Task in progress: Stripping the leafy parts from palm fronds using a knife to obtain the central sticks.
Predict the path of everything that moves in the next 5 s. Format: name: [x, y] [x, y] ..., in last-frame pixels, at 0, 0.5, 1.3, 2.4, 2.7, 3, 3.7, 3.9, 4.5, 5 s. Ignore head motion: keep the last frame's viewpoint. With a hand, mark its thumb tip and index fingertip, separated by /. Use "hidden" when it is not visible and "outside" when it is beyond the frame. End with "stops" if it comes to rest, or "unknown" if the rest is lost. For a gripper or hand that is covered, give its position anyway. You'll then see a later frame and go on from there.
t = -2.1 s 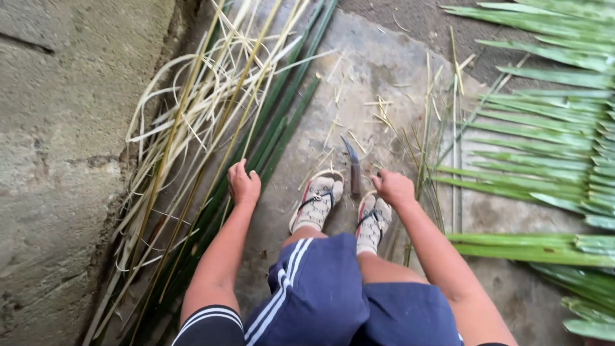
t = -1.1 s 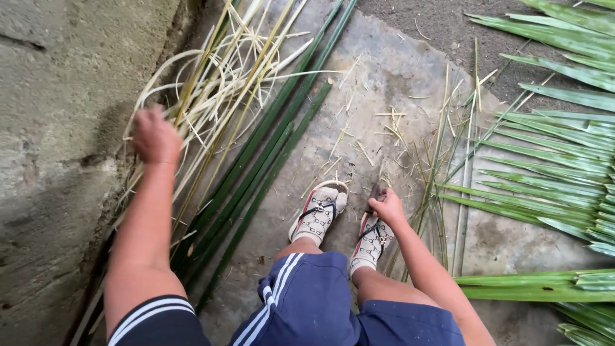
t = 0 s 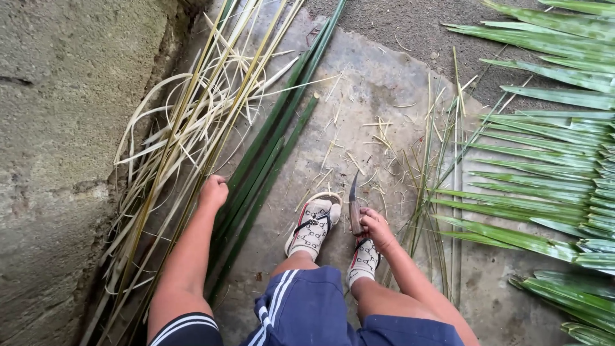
curved knife with wooden handle: [353, 203] [350, 206] [352, 206] [352, 205] [353, 205] [352, 205] [376, 197] [411, 173] [428, 146] [414, 159]
long green palm stalk: [258, 152] [258, 152] [258, 152] [258, 152] [258, 152] [263, 171] [283, 185] [307, 206] [307, 229] [344, 197]
left hand: [225, 186]/[224, 184] [224, 198]/[222, 193] [228, 214]/[214, 210] [228, 204]/[222, 198] [228, 199]/[221, 198] [243, 208]/[230, 206] [247, 233]/[254, 219] [257, 261]/[260, 248] [238, 295]/[242, 280] [372, 181]/[380, 153]
right hand: [361, 220]/[359, 211] [358, 222]/[356, 212] [360, 224]/[357, 216] [361, 223]/[357, 213] [362, 223]/[357, 213] [362, 223]/[358, 214] [379, 226]/[370, 203] [403, 200]/[394, 174] [404, 158]/[410, 148] [390, 168]/[396, 164]

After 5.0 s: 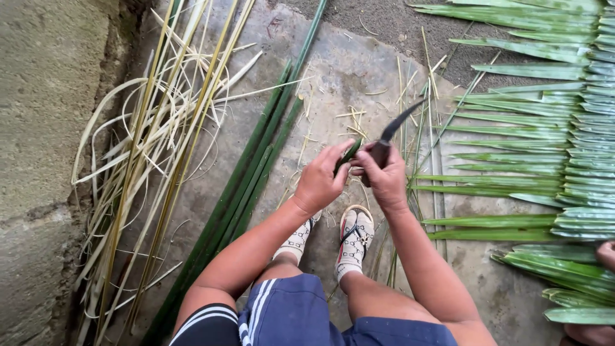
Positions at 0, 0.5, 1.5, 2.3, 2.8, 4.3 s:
curved knife with wooden handle: [385, 140] [373, 156] [374, 154] [373, 155] [375, 141] [369, 155]
left hand: [345, 168]/[350, 139] [344, 154]/[347, 141] [350, 158]/[350, 146] [348, 159]/[350, 150] [347, 164]/[351, 159] [357, 175]/[351, 163]
right hand: [362, 153]/[369, 148] [362, 162]/[379, 162] [368, 155]/[380, 161] [368, 159]/[378, 165] [376, 146]/[387, 164] [366, 160]/[379, 180]

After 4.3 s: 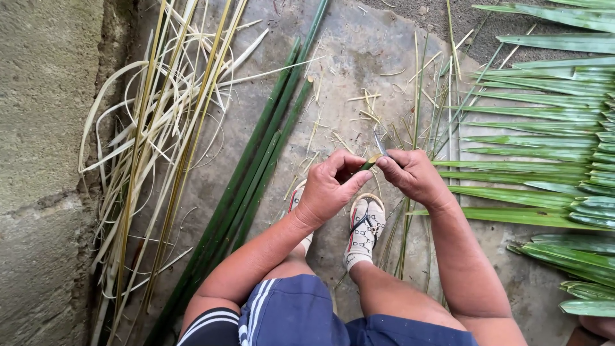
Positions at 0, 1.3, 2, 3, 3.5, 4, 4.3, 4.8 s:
curved knife with wooden handle: [383, 153] [385, 146] [379, 144] [378, 148] [369, 142] [363, 141] [361, 140] [369, 134]
long green palm stalk: [341, 185] [326, 183] [332, 189] [332, 191] [329, 187] [327, 187] [320, 190] [326, 190]
left hand: [369, 175]/[363, 162] [346, 156]/[347, 149] [352, 162]/[355, 156] [353, 165]/[355, 157] [349, 161]/[349, 154] [346, 158]/[346, 152] [345, 159]/[347, 153] [331, 181]/[341, 188]
right hand: [379, 159]/[393, 181] [380, 144]/[375, 158] [355, 151]/[366, 158] [359, 147]/[363, 157] [356, 141]/[360, 157] [352, 139]/[359, 158] [344, 150]/[362, 155] [349, 138]/[372, 150]

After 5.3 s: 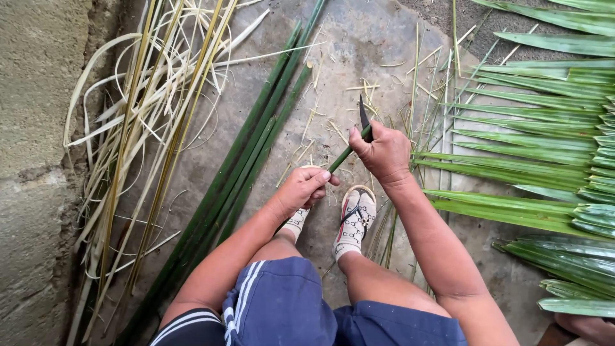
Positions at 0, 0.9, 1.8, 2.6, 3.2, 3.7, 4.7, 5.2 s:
curved knife with wooden handle: [365, 125] [367, 130] [387, 96] [373, 115] [401, 125] [437, 109] [411, 118] [451, 90]
long green palm stalk: [321, 180] [325, 179] [333, 164] [337, 160] [371, 165] [415, 147] [412, 143] [396, 149]
left hand: [328, 172]/[336, 181] [338, 163]/[348, 169] [327, 170]/[335, 182] [327, 173]/[332, 183] [339, 182]/[360, 185] [324, 202]/[327, 217] [371, 113]/[377, 97] [301, 228]/[299, 243]
right hand: [348, 131]/[368, 144] [352, 138]/[369, 147] [372, 104]/[391, 122] [342, 134]/[370, 138] [421, 110]/[415, 114] [465, 90]/[452, 104] [468, 95]/[429, 108] [501, 44]/[478, 63]

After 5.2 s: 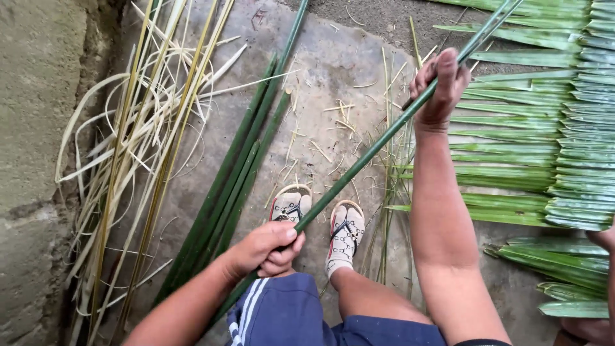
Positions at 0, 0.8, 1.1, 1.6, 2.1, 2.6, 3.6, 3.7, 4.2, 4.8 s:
curved knife with wooden handle: [413, 98] [360, 141] [351, 154] [328, 160] [356, 111] [359, 121] [351, 145] [354, 143] [338, 167] [384, 105]
long green palm stalk: [370, 154] [350, 162] [312, 178] [320, 172] [333, 148] [342, 145] [361, 137] [366, 136] [369, 131] [369, 126]
left hand: [291, 235]/[290, 249] [291, 243]/[297, 254] [275, 232]/[284, 246] [283, 212]/[302, 227] [283, 232]/[276, 239] [284, 233]/[278, 240] [303, 218]/[295, 227] [306, 219]/[296, 227] [314, 204]/[306, 214] [282, 214]/[283, 231]
right hand: [448, 55]/[433, 73] [339, 151]/[348, 141] [323, 179]/[343, 152] [318, 166]/[330, 166] [343, 116]/[360, 130] [346, 128]/[362, 143] [337, 152]/[354, 166] [342, 152]/[353, 171] [324, 173]/[342, 183] [377, 110]/[386, 134]

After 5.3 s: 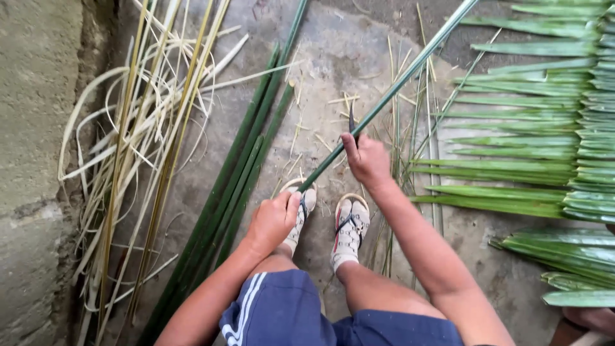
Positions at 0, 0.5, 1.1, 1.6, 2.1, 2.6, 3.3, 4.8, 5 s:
curved knife with wooden handle: [353, 130] [334, 147] [349, 130] [371, 91] [375, 119] [371, 134] [343, 164] [310, 200] [314, 198]
long green palm stalk: [374, 112] [375, 104] [366, 108] [359, 98] [364, 98] [398, 97] [398, 102] [392, 104] [394, 106]
left hand: [297, 198]/[290, 207] [298, 191]/[294, 203] [288, 204]/[282, 193] [260, 221]/[246, 197] [253, 206]/[252, 198] [277, 213]/[270, 214] [279, 223]/[269, 222] [293, 218]/[285, 206] [288, 207]/[286, 201]
right hand: [343, 132]/[360, 151] [325, 150]/[335, 175] [340, 129]/[357, 148] [364, 89]/[370, 116] [371, 125]/[373, 114] [365, 155]/[379, 152] [341, 185]/[352, 183] [308, 218]/[318, 223] [311, 211]/[322, 213]

